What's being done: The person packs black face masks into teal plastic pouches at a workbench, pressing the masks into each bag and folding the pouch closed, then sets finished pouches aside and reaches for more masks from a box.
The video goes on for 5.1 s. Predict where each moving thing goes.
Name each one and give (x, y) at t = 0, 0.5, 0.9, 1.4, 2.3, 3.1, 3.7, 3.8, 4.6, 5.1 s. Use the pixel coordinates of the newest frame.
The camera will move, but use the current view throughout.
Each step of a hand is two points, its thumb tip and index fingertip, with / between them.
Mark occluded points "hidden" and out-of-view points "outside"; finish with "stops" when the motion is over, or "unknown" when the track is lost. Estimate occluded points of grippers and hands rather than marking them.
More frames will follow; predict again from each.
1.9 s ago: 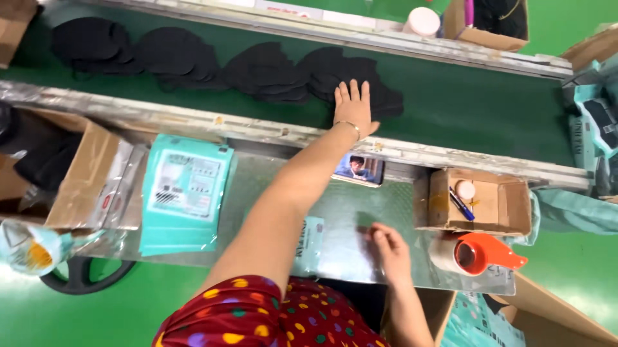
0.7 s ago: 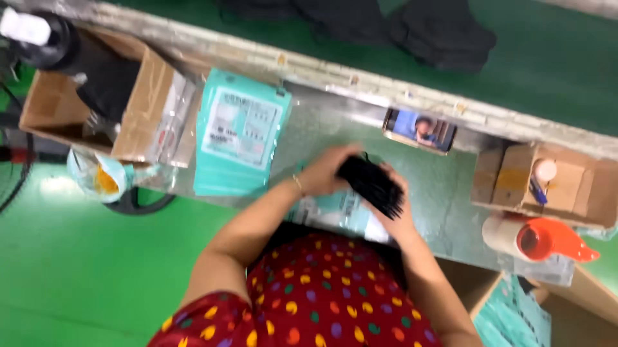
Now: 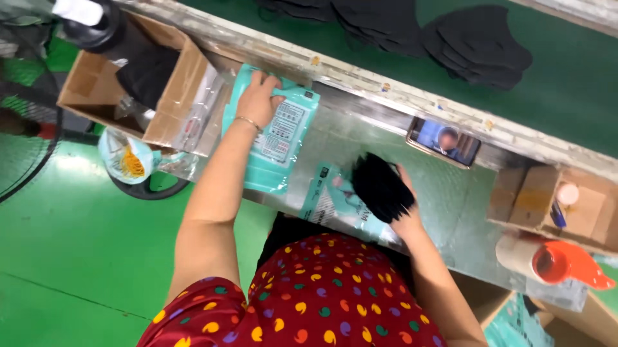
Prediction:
stack of black face masks: (382, 187) (380, 197) (399, 177) (394, 179) (375, 195) (374, 192) hidden hidden hidden hidden
stack of black face masks: (478, 46) (478, 46) (478, 46) (478, 46) (478, 46) (478, 46) (481, 65) (491, 128) (401, 197) (407, 204)
teal plastic pouch: (272, 123) (281, 121) (348, 132) (378, 176) (400, 190) (397, 192) hidden hidden hidden hidden
left hand: (282, 99)/(278, 86) (283, 95)/(283, 87) (339, 169)/(346, 168) (367, 160)/(367, 147) (394, 187)/(388, 180) (390, 167)/(388, 154) (469, 89)/(482, 80) (465, 129)/(485, 127) (380, 207)/(401, 157) (295, 107)/(298, 96)
right hand: (378, 194)/(387, 168) (382, 192)/(386, 178) (380, 196)/(381, 181) (386, 197)/(384, 186) (379, 201)/(403, 170) (410, 196)/(414, 197) (482, 209)/(509, 199) (477, 206)/(532, 199) (382, 206)/(399, 179) (397, 202)/(403, 183)

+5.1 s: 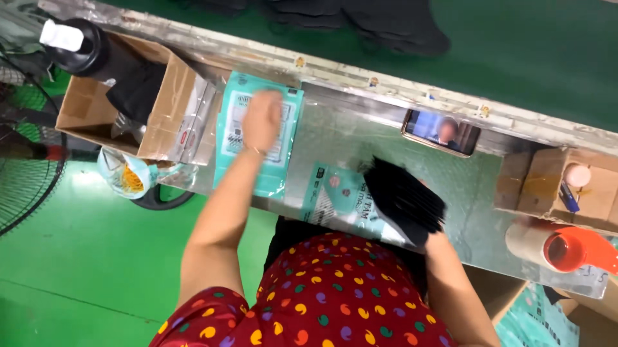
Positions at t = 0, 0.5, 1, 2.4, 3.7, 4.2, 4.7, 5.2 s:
stack of black face masks: (404, 200) (395, 183) (405, 171) (384, 199) outside hidden hidden hidden
stack of black face masks: (396, 24) (396, 24) (396, 24) (396, 24) (396, 24) (534, 119) (388, 184) (367, 175)
teal plastic pouch: (258, 127) (311, 129) (359, 166) (413, 193) outside hidden hidden hidden
left hand: (283, 111)/(284, 100) (323, 145)/(328, 139) (367, 174)/(372, 150) (382, 182)/(378, 175) (429, 90)/(436, 59) (449, 145)/(476, 136) (368, 194)/(377, 146) (354, 195)/(363, 139)
right hand: (394, 199)/(400, 178) (410, 185)/(397, 173) (376, 185)/(379, 173) (381, 188)/(383, 174) (589, 193)/(593, 175) (476, 177)/(519, 171) (386, 196)/(436, 171) (365, 195)/(376, 168)

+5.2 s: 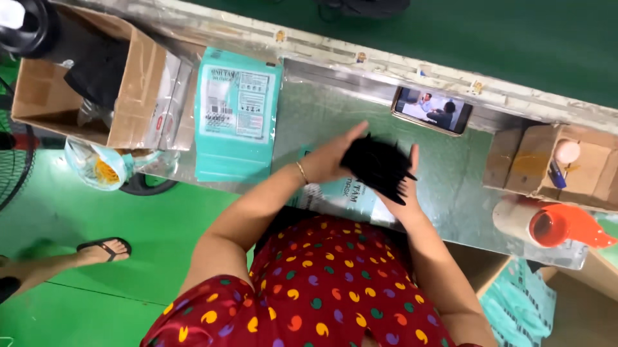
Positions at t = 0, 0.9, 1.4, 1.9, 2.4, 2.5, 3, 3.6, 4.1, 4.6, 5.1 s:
stack of black face masks: (379, 167) (379, 176) (374, 185) (397, 164) (382, 166) (371, 168) (355, 179) (362, 196) (366, 192) (361, 196) (379, 169)
teal plastic pouch: (238, 104) (257, 128) (271, 134) (326, 152) (340, 175) (337, 176) (353, 183) (363, 191) (369, 190) (367, 191) (393, 170)
stack of teal plastic pouches: (237, 116) (247, 144) (249, 139) stops
left hand: (356, 186)/(365, 129) (261, 98)/(254, 82) (275, 122)/(283, 114) (350, 178)/(358, 168) (354, 140)/(349, 140) (357, 142)/(352, 143) (372, 158)/(367, 149) (375, 179)/(375, 172) (377, 177)/(376, 167) (378, 174)/(371, 168) (391, 134)/(388, 125)
right hand: (366, 185)/(377, 157) (374, 181)/(373, 164) (374, 182)/(376, 167) (366, 183)/(370, 167) (372, 188)/(370, 175) (369, 189)/(367, 179) (365, 194)/(374, 170) (377, 182)/(379, 173) (377, 179)/(380, 167) (375, 176)/(379, 170) (424, 173)/(429, 172)

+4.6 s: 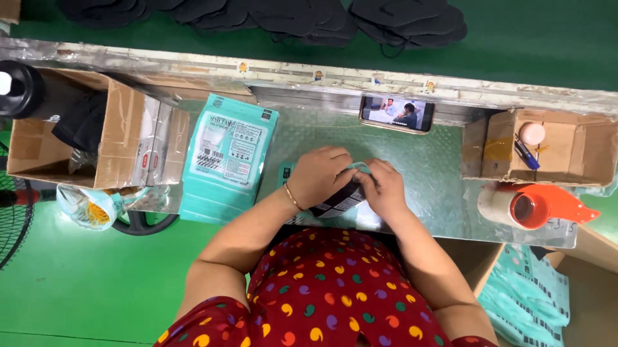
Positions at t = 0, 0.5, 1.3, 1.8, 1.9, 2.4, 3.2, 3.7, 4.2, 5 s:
stack of black face masks: (340, 198) (355, 169) hidden hidden hidden hidden hidden hidden hidden hidden
stack of black face masks: (408, 23) (408, 23) (414, 165) (365, 182) (368, 193) (366, 174) (372, 164) (348, 176) (343, 180) (336, 188)
teal plastic pouch: (338, 192) (363, 168) outside hidden hidden hidden hidden hidden hidden hidden
teal plastic pouch: (230, 147) (230, 147) (230, 147) (230, 147) (230, 147) (227, 145) (302, 159) (305, 185) (320, 196) (333, 183)
left hand: (354, 174)/(347, 169) (359, 135)/(356, 126) (383, 175)/(404, 136) (347, 179)/(360, 145) (343, 175)/(357, 153) (251, 116)/(245, 109) (329, 186)/(338, 181) (330, 155)/(326, 154) (351, 173)/(348, 173) (349, 175)/(344, 167)
right hand: (356, 177)/(358, 170) (404, 167)/(409, 165) (401, 180)/(423, 149) (360, 203)/(387, 159) (362, 192)/(375, 168) (372, 194)/(368, 179) (348, 182)/(348, 172) (342, 197)/(339, 180) (341, 207)/(341, 203) (359, 180)/(359, 173)

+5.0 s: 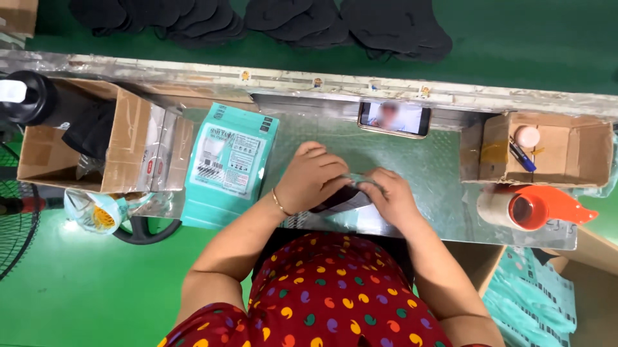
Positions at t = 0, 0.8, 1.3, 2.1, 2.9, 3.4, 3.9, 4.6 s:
stack of black face masks: (396, 29) (394, 28) (415, 188) (354, 180) (342, 199) (353, 178) (365, 174) (337, 185)
teal plastic pouch: (333, 193) outside outside hidden hidden hidden hidden hidden
teal plastic pouch: (230, 157) (230, 157) (230, 157) (230, 157) (230, 157) (216, 158) (286, 170) (299, 196)
left hand: (349, 185)/(344, 176) (418, 67)/(410, 28) (385, 186)/(408, 174) (349, 217)/(347, 156) (311, 180)/(323, 163) (241, 135)/(234, 129) (313, 197)/(322, 191) (324, 171)/(319, 170)
right hand: (359, 189)/(359, 182) (410, 181)/(405, 174) (406, 187)/(421, 159) (345, 202)/(360, 171) (350, 197)/(352, 174) (354, 192)/(352, 179) (352, 184)/(352, 170) (350, 199)/(346, 190)

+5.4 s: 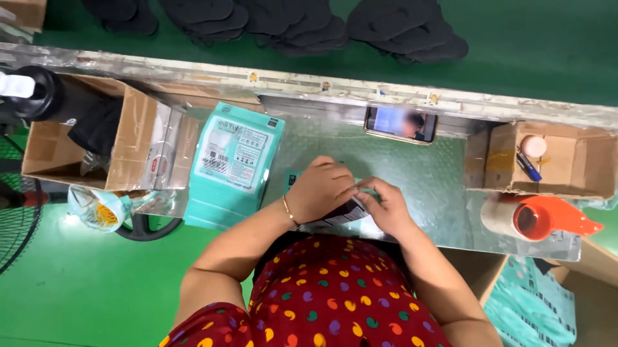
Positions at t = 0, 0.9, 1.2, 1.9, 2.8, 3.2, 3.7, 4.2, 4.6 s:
stack of black face masks: (408, 31) (413, 17) (424, 77) (361, 184) (358, 179) (359, 185) (378, 166) (359, 184) (338, 185)
teal plastic pouch: (333, 204) outside outside hidden hidden hidden hidden hidden hidden
teal plastic pouch: (237, 154) (237, 154) (237, 154) (237, 154) (238, 145) (239, 142) (306, 160) (305, 191) (304, 193)
left hand: (353, 193)/(349, 187) (433, 57)/(425, 7) (397, 91)/(420, 81) (338, 180)/(350, 147) (254, 118)/(246, 108) (253, 116)/(245, 110) (316, 186)/(322, 177) (326, 164)/(320, 161) (333, 163)/(336, 165)
right hand: (359, 192)/(359, 188) (445, 169)/(450, 155) (430, 165)/(483, 144) (361, 186)/(371, 162) (361, 185)/(378, 156) (365, 185)/(372, 172) (360, 180)/(362, 168) (342, 199)/(344, 176) (343, 200)/(342, 189)

